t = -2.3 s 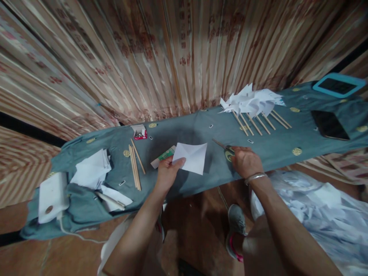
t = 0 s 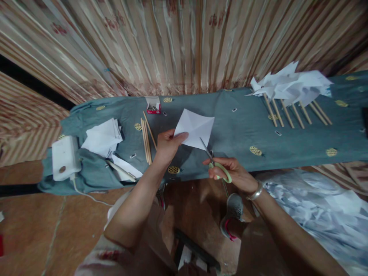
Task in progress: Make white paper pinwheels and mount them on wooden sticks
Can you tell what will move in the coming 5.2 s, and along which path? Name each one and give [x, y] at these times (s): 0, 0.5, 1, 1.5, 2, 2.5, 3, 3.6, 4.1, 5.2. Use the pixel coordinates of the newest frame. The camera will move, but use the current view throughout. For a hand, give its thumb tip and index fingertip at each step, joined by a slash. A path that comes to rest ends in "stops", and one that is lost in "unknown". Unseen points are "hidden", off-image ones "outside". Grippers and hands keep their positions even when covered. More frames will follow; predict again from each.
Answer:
white paper square: [195, 129] [196, 129] [198, 131] [199, 133] [199, 133] [193, 129] [216, 155] [211, 134] [193, 125] [202, 128]
green-handled scissors: [212, 159] [212, 160] [213, 159] [213, 159] [213, 159] [226, 164] [243, 143] [236, 136] [223, 160] [217, 161]
left hand: [189, 134]/[186, 136] [190, 135]/[187, 136] [192, 136]/[190, 138] [194, 137]/[190, 140] [194, 138]/[190, 140] [188, 134]/[186, 135] [210, 154]/[205, 155] [220, 145]/[214, 140] [197, 131]/[192, 130] [206, 136]/[200, 136]
right hand: [211, 170]/[202, 165] [209, 172]/[202, 166] [210, 171]/[203, 165] [211, 172]/[204, 165] [210, 173]/[205, 166] [227, 176]/[217, 169] [230, 157]/[232, 143] [219, 143]/[226, 137] [218, 169]/[213, 166] [213, 172]/[209, 171]

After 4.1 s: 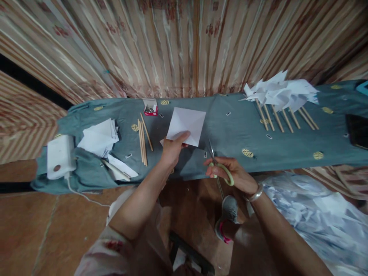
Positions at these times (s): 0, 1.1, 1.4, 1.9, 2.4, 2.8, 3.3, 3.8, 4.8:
white paper square: [187, 126] [196, 130] [196, 131] [195, 130] [197, 131] [198, 133] [200, 134] [200, 135] [194, 130]
left hand: [191, 133]/[186, 131] [199, 137]/[194, 137] [199, 138]/[194, 137] [198, 138]/[194, 137] [197, 140]/[194, 138] [198, 141]/[195, 140] [200, 143]/[196, 141] [201, 143]/[197, 142] [196, 139]/[192, 136]
right hand: [209, 169]/[205, 166] [204, 172]/[202, 171] [205, 172]/[203, 172] [204, 172]/[202, 172] [203, 172]/[203, 172] [203, 172]/[204, 172] [203, 171]/[204, 171] [203, 172]/[204, 170] [209, 174]/[208, 175]

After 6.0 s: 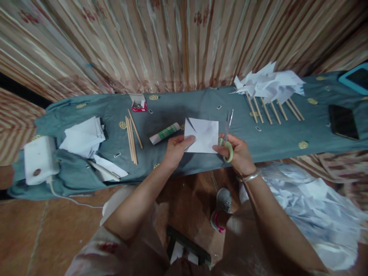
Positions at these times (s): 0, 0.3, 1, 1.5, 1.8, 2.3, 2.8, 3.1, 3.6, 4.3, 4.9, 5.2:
white paper square: [202, 136] [201, 128] [175, 117] [181, 119] [183, 120] [183, 120] [182, 119] [184, 120] [185, 121] stops
green-handled scissors: [226, 136] [224, 133] [200, 147] [196, 148] stops
left hand: [196, 137]/[196, 139] [195, 133]/[194, 136] [172, 118]/[170, 120] [179, 120]/[177, 123] [180, 120]/[178, 124] [180, 120]/[179, 123] [179, 120]/[178, 123] [182, 121]/[179, 124] [183, 122]/[180, 125] stops
right hand: [211, 147]/[217, 140] [207, 142]/[214, 136] [198, 151]/[195, 157] [191, 159]/[191, 162] [192, 158]/[192, 162] [192, 158]/[192, 162] [191, 162]/[194, 161] [190, 159]/[193, 161] stops

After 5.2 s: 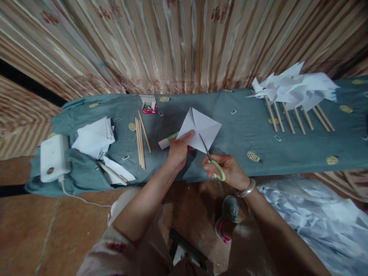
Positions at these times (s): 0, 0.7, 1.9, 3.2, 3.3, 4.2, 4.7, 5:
white paper square: [199, 130] [193, 126] [218, 136] [199, 128] [200, 128] [201, 128] [200, 129] [203, 130]
green-handled scissors: [209, 157] [214, 162] [244, 139] [215, 160] stops
left hand: [198, 131]/[193, 133] [192, 127]/[189, 127] [208, 134]/[212, 138] [201, 134]/[197, 133] [202, 135]/[198, 134] [203, 136]/[198, 136] [203, 134]/[198, 134] [205, 136]/[199, 138]
right hand: [201, 169]/[204, 169] [210, 174]/[210, 176] [227, 144]/[231, 141] [211, 167]/[207, 170] [211, 166]/[207, 171] [209, 169]/[209, 172] stops

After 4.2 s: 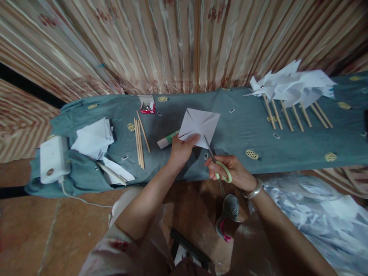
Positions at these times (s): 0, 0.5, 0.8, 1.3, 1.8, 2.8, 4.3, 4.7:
white paper square: [200, 127] [199, 128] [201, 129] [203, 129] [203, 130] [199, 130] [213, 140] [213, 139]
green-handled scissors: [213, 158] [213, 158] [213, 157] [213, 157] [213, 156] [215, 162] [248, 139] [248, 139]
left hand: [201, 135]/[197, 135] [201, 133]/[196, 133] [203, 135]/[198, 137] [204, 137]/[199, 138] [204, 136]/[199, 138] [202, 136]/[198, 133] [206, 153]/[212, 146] [191, 144]/[192, 135]
right hand: [207, 167]/[208, 170] [206, 168]/[207, 169] [207, 167]/[208, 169] [206, 165]/[208, 168] [205, 167]/[207, 167] [208, 175]/[209, 170] [223, 152]/[215, 143] [226, 150]/[223, 141]

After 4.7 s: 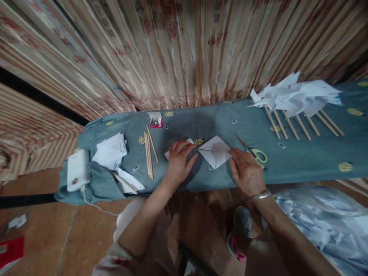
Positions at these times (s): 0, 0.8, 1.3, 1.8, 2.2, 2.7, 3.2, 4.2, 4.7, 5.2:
green and white glue stick: [183, 146] [214, 165] [238, 151] [243, 145] [244, 146] [236, 139] [231, 139] [227, 139] [225, 140] [226, 142]
white glue stick cap: [168, 155] [198, 172] [179, 150] [181, 147] stops
left hand: [196, 155]/[197, 147] [211, 174]/[209, 174] [182, 153]/[182, 146] [181, 151]/[181, 138] [214, 166]/[217, 153] [221, 176]/[220, 157] stops
right hand: [230, 160]/[226, 151] [209, 167]/[205, 164] [242, 145]/[234, 148] [242, 143]/[239, 142] [238, 140]/[236, 143] [221, 141]/[225, 145] [216, 144]/[225, 149] [213, 145]/[221, 147] [211, 147]/[219, 148] [212, 149]/[221, 150]

